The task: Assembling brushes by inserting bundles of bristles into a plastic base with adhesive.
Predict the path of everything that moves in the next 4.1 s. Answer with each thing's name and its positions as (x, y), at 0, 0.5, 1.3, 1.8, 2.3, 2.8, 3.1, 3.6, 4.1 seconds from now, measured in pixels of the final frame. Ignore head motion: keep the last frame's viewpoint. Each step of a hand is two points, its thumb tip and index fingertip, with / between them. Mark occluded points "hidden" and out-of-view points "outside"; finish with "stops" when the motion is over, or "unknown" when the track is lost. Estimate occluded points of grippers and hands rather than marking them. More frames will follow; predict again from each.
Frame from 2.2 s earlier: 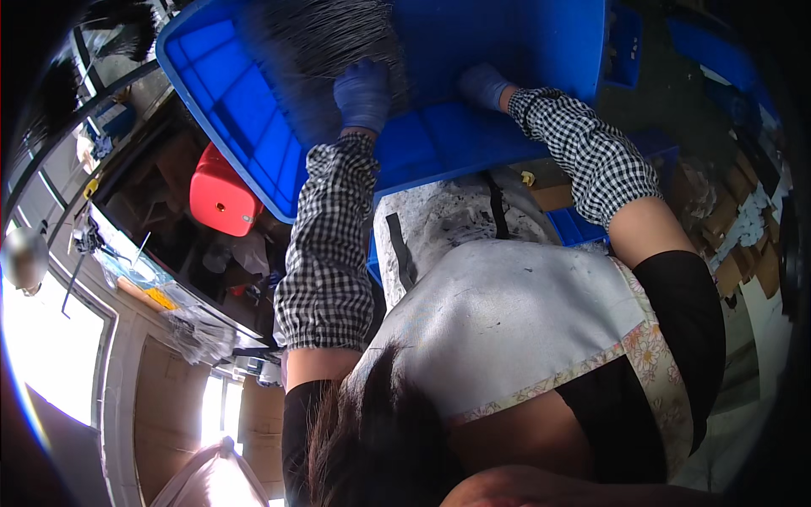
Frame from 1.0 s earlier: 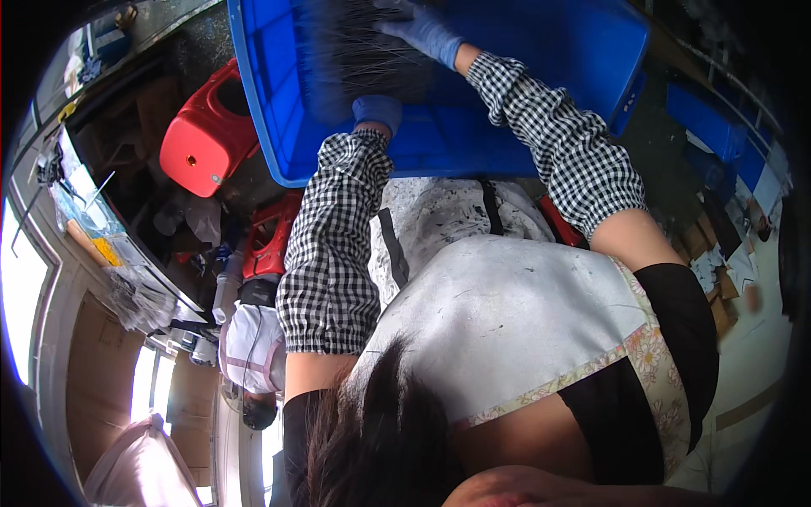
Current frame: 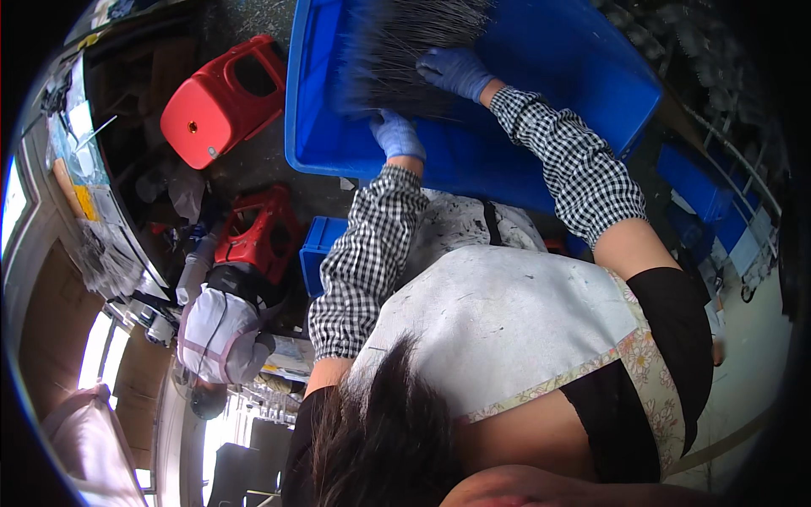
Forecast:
large bundle of wire-stem brushes: (408, 53) (405, 48) (402, 47) (420, 46) (432, 37) (434, 40) (429, 42) (449, 93) (124, 307)
small white scrap: (354, 139) (349, 186) (349, 186) (349, 186) (349, 186) (349, 186) (349, 186) (349, 186) hidden
left hand: (381, 106)/(377, 107) (399, 108)/(383, 108) (430, 83)/(420, 86) (422, 65)/(431, 62) (432, 54)/(438, 52) (436, 58)/(442, 55) (438, 57)/(442, 60) (466, 158)/(453, 100) (163, 282)/(161, 238)
right hand: (422, 73)/(423, 65) (421, 82)/(415, 80) (428, 19)/outside (465, 57)/(458, 34) (477, 29)/(474, 27) (477, 27)/(475, 34) (480, 46)/(473, 46) (577, 168)/(562, 147) (181, 232)/(185, 171)

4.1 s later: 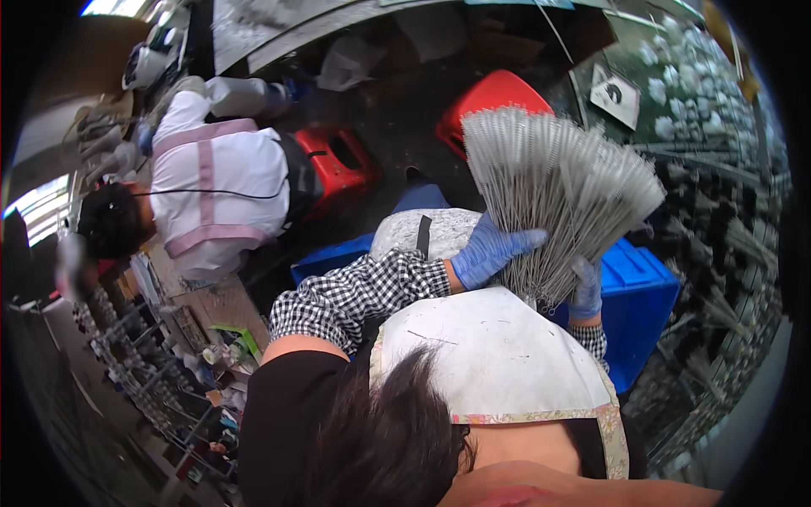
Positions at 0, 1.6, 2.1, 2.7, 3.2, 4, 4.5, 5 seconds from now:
large bundle of wire-stem brushes: (558, 196) outside outside outside stops
red plastic stool: (492, 101) hidden hidden (516, 115) (508, 142) hidden hidden hidden
long thin metal rod: hidden hidden (545, 8) (545, 8) (545, 8) (545, 8) (545, 8) outside
left hand: (545, 241)/(546, 207) outside outside/(296, 7) outside/(374, 1) (404, 20)/(407, 11) outside (569, 50)/(568, 52) (525, 38)/(532, 40)
right hand: (575, 258)/(576, 222) outside outside (536, 122)/(550, 128) (535, 145)/(555, 170) (554, 112)/(556, 114) outside outside

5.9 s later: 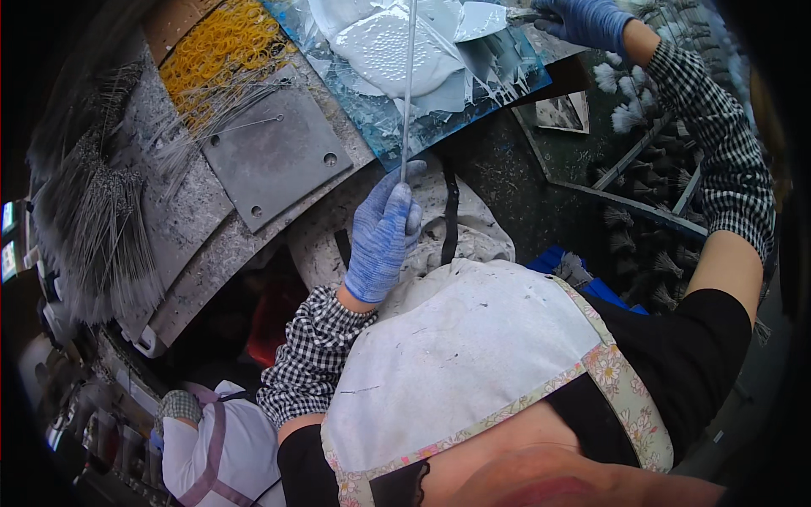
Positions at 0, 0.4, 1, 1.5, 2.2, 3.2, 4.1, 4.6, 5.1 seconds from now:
long thin metal rod: (408, 101) (371, 99) (340, 96) (355, 99) (378, 97) (440, 107) (418, 106) stops
putty scraper: (494, 19) outside (338, 19) (360, 51) (406, 22) (426, 50) (527, 62) (482, 74) (429, 54)
left hand: (405, 187)/(417, 169) (387, 175)/(396, 159) (369, 161)/(382, 143) (385, 176)/(395, 156) (414, 170)/(424, 153) (451, 190)/(459, 174) (436, 186)/(446, 173) (438, 190)/(449, 177) (432, 180)/(442, 171)
right hand: (541, 27)/(556, 21) outside outside (393, 11)/outside outside (472, 26)/(484, 15) (575, 65)/(566, 48) (534, 69)/(536, 59) (469, 17)/(469, 6)

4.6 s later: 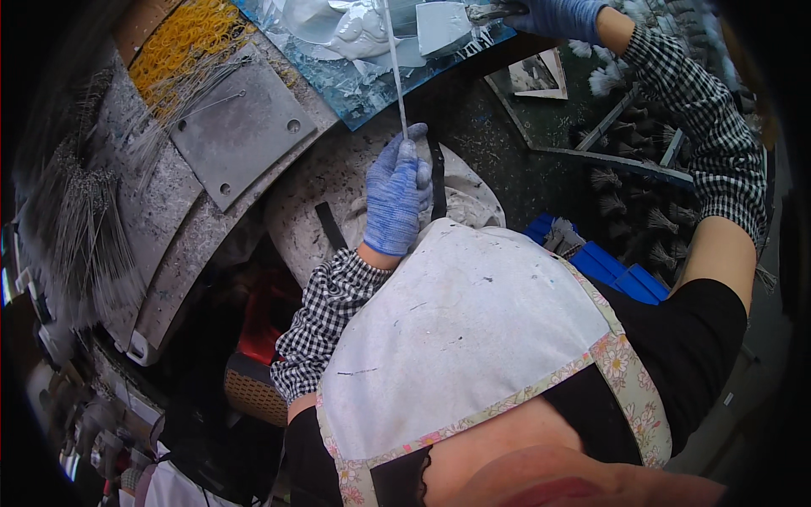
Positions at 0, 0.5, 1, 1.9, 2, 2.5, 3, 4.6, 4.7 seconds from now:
long thin metal rod: (395, 66) (398, 65) (420, 71) (426, 76) (425, 73) (429, 76) (431, 73) (426, 66) (437, 64)
putty scraper: (456, 23) (399, 5) outside outside stops
left hand: (414, 143)/(428, 132) (410, 136)/(421, 128) (453, 123)/(458, 113) (462, 135)/(468, 127) (464, 134)/(469, 126) (468, 139)/(475, 132) (468, 138)/(474, 131) (467, 126)/(473, 119) (471, 124)/(478, 116)
right hand: (516, 22)/(518, 12) outside outside (466, 51)/(466, 43) (439, 10)/(439, 1) outside outside (472, 114)/(485, 133) (484, 134)/(474, 160)

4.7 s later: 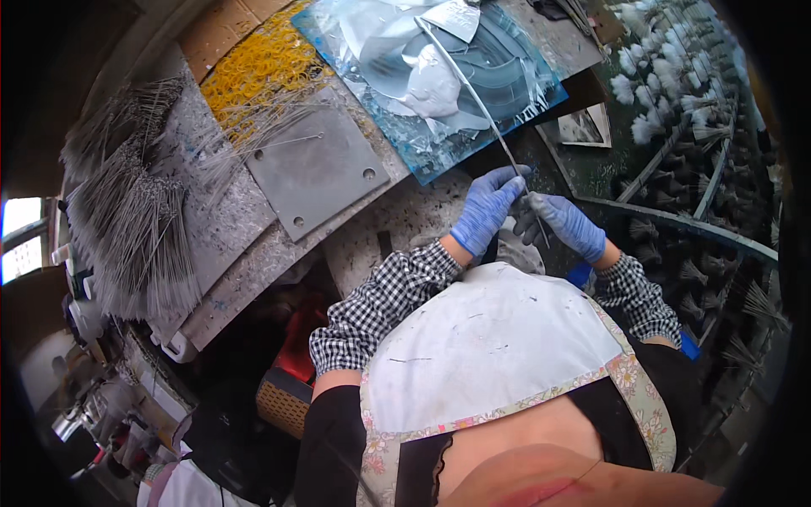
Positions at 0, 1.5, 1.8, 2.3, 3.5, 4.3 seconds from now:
long thin metal rod: (494, 127) (457, 135) (480, 119) (492, 112) (486, 119) (509, 118)
left hand: (521, 186)/(528, 177) (357, 170)/(353, 164) (356, 169)/(353, 162) (358, 168)/(353, 163) (358, 169)/(353, 164) (354, 177)/(350, 173)
right hand: (533, 197)/(522, 217) (515, 219)/(508, 216) (530, 208)/(522, 208) (536, 202)/(528, 202) (535, 203)/(527, 201) (576, 155)/(580, 139)

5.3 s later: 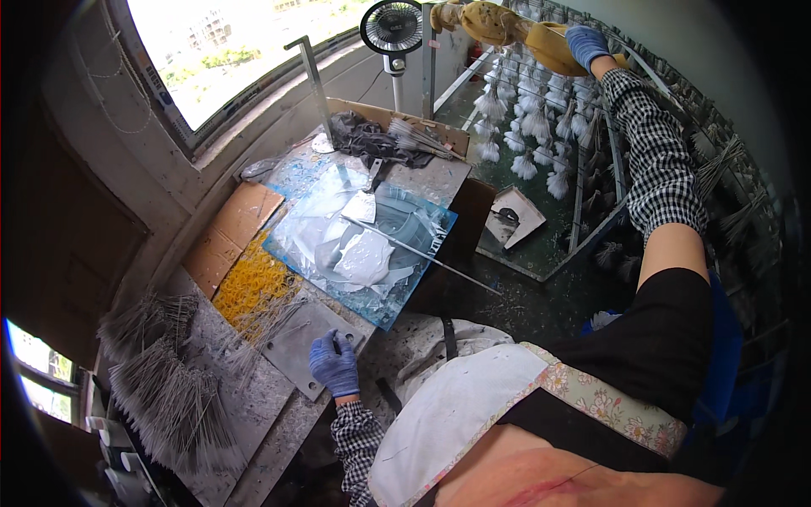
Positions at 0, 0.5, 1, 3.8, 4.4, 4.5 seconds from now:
large bundle of wire-stem brushes: (171, 412) (171, 412) (171, 412) (175, 436) (186, 435) (182, 436)
small bunch of wire-stem brushes: (266, 330) (266, 330) (266, 330) (266, 330) (243, 331) (242, 332)
left hand: (340, 337)/(336, 334) (347, 322)/(341, 320) (289, 302)/(260, 278) (209, 438)/(158, 396) (220, 447)/(191, 437) (214, 449)/(186, 436)

